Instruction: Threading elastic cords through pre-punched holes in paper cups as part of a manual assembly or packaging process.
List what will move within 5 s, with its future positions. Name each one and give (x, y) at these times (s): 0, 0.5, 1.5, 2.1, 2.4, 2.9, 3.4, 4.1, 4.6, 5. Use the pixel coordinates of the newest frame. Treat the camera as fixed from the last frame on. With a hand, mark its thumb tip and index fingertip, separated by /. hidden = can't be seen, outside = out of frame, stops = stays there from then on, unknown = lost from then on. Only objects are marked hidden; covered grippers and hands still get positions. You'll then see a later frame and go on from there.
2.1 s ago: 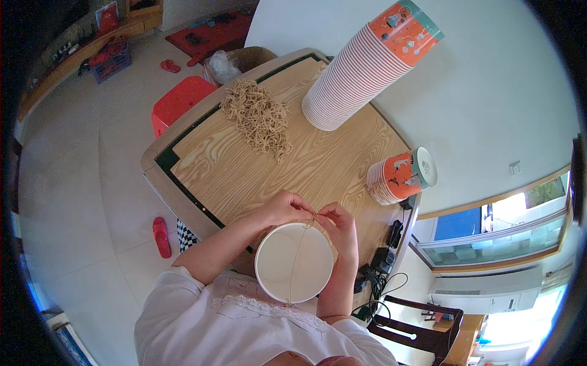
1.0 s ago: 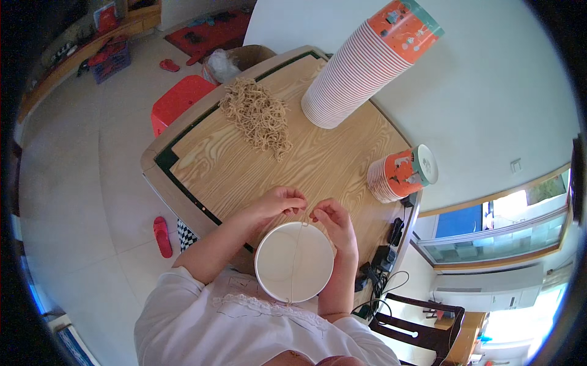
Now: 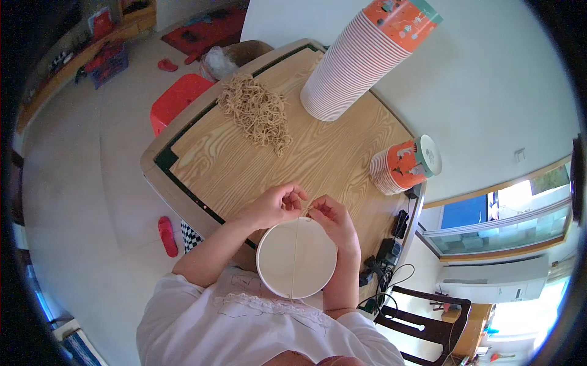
tan elastic cord: (296, 243) (297, 243) (292, 244) (297, 244) (300, 242) (303, 243) (306, 244) (319, 244) (326, 241) (327, 244)
left hand: (302, 216)/(303, 199) (298, 205)/(298, 202) (299, 215)/(304, 201) (292, 214)/(290, 211) (287, 208)/(286, 205) (304, 210)/(306, 202) (303, 209)/(301, 207) (311, 208)/(311, 203) (308, 214)/(307, 213) (300, 225)/(297, 219)
right hand: (312, 211)/(312, 209) (311, 210)/(312, 210) (305, 214)/(305, 209) (306, 211)/(305, 210) (307, 211)/(306, 209) (310, 210)/(308, 208) (309, 217)/(314, 213) (323, 210)/(324, 207) (331, 211)/(332, 209) (331, 219)/(333, 215)

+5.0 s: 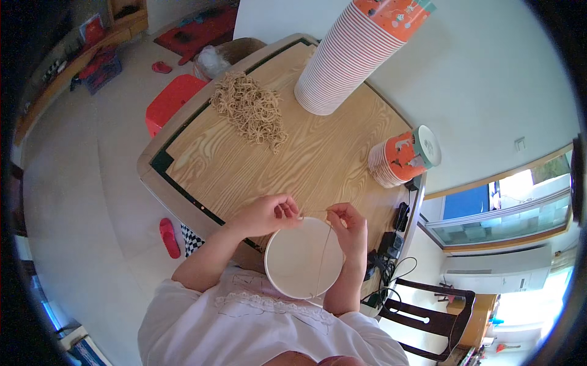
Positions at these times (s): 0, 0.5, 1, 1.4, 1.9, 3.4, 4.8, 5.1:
orange and teal paper cup: (304, 257) (281, 233) (290, 207) (299, 219) (298, 223) (301, 189) (298, 200) (294, 201)
tan elastic cord: (327, 241) (325, 220) (320, 217) (316, 214) (308, 224) (329, 201) (312, 216) (311, 216)
left hand: (298, 222)/(295, 216) (273, 197)/(270, 194) (267, 186)/(266, 180) (282, 225)/(295, 216) (289, 235)/(303, 229) (289, 228)/(307, 225) (291, 219)/(304, 209) (293, 222)/(306, 217)
right hand: (330, 214)/(331, 210) (323, 225)/(323, 216) (318, 222)/(320, 210) (330, 221)/(327, 213) (314, 223)/(314, 218) (344, 197)/(329, 181) (318, 222)/(318, 217) (311, 222)/(310, 213)

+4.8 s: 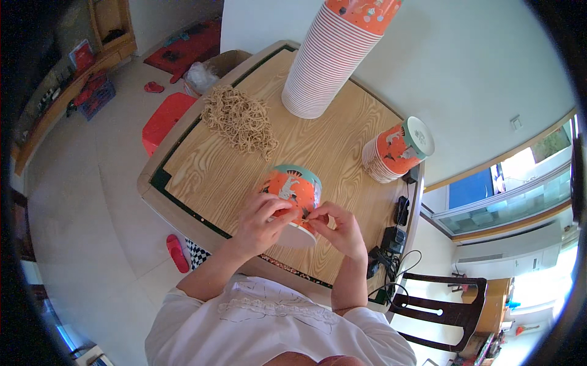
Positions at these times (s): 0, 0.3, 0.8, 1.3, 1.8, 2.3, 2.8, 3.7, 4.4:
orange and teal paper cup: (290, 203) (287, 205) (287, 204) (286, 205) (287, 205) (299, 195) (442, 155) (409, 140) (403, 144)
left hand: (285, 222)/(296, 212) (288, 226)/(299, 219) (288, 228)/(301, 222) (285, 228)/(293, 224) (284, 227)/(294, 220) (282, 221)/(289, 217) (261, 205)/(264, 193) (261, 208)/(262, 201) (262, 209)/(262, 204)
right hand: (312, 224)/(312, 218) (306, 224)/(305, 215) (309, 224)/(308, 218) (311, 224)/(309, 218) (313, 222)/(313, 212) (336, 194)/(336, 183) (469, 186)/(473, 184) (428, 150)/(430, 146) (422, 149)/(433, 136)

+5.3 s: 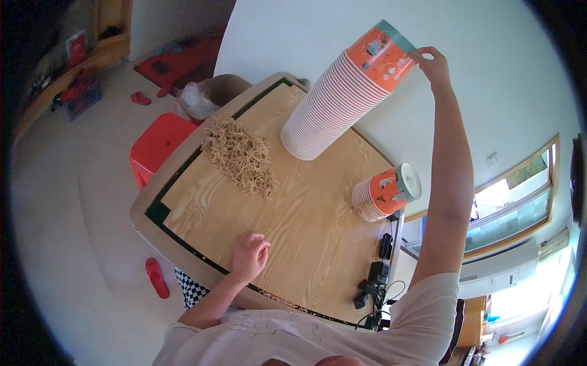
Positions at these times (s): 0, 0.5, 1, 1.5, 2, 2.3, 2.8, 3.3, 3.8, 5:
orange and teal paper cup: (382, 55) (381, 54) (406, 38) (395, 161) (292, 251) (295, 245) (298, 245) (301, 245) (296, 275) (288, 270)
tan elastic cord: hidden hidden hidden hidden hidden hidden hidden (265, 283) (304, 256) (310, 246)
left hand: (265, 249)/(267, 246) (265, 250)/(266, 245) (266, 250)/(267, 245) (263, 245)/(262, 239) (264, 238)/(261, 229) (243, 203)/(238, 200) (251, 230)/(248, 227) (257, 351)/(245, 352) (300, 258)/(299, 252) (302, 250)/(297, 249)
right hand: (409, 54)/(416, 53) (411, 47)/(418, 41) (439, 40)/(440, 36) (427, 193)/(423, 181) (314, 242)/(312, 238) (325, 237)/(316, 234) (329, 238)/(318, 235) (335, 226)/(332, 223) (323, 256)/(328, 244) (320, 241)/(319, 236)

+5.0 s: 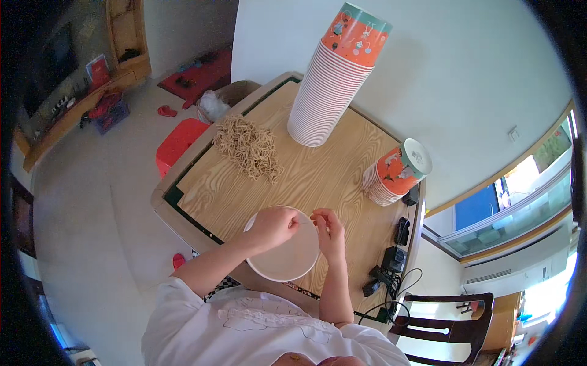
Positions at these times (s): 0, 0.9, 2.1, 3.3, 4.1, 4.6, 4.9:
orange and teal paper cup: (283, 245) (285, 246) (288, 249) (297, 279) (297, 281) (297, 279) (291, 277)
tan elastic cord: (306, 222) (304, 213) (309, 216) (309, 242) (310, 241) (303, 236) (305, 241)
left hand: (296, 225)/(292, 224) (299, 224)/(295, 222) (302, 223)/(299, 220) (311, 241)/(309, 244) (309, 240)/(308, 241) (293, 234)/(288, 239) (299, 246)/(303, 243)
right hand: (317, 218)/(316, 214) (313, 222)/(307, 215) (317, 224)/(312, 220) (315, 225)/(313, 226) (315, 230)/(316, 230) (311, 230)/(312, 229) unknown

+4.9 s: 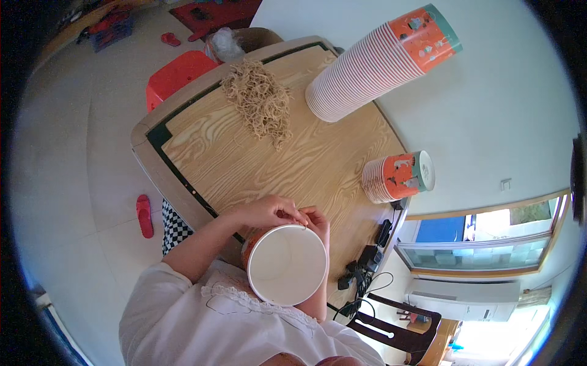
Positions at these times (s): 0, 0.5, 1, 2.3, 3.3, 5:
tan elastic cord: (305, 225) (306, 221) (307, 220) (296, 215) (297, 205) (302, 206)
left hand: (299, 229)/(301, 226) (304, 214)/(299, 222) (304, 213)/(310, 213) (297, 209)/(298, 208) (290, 198)/(289, 197) (298, 207)/(295, 202)

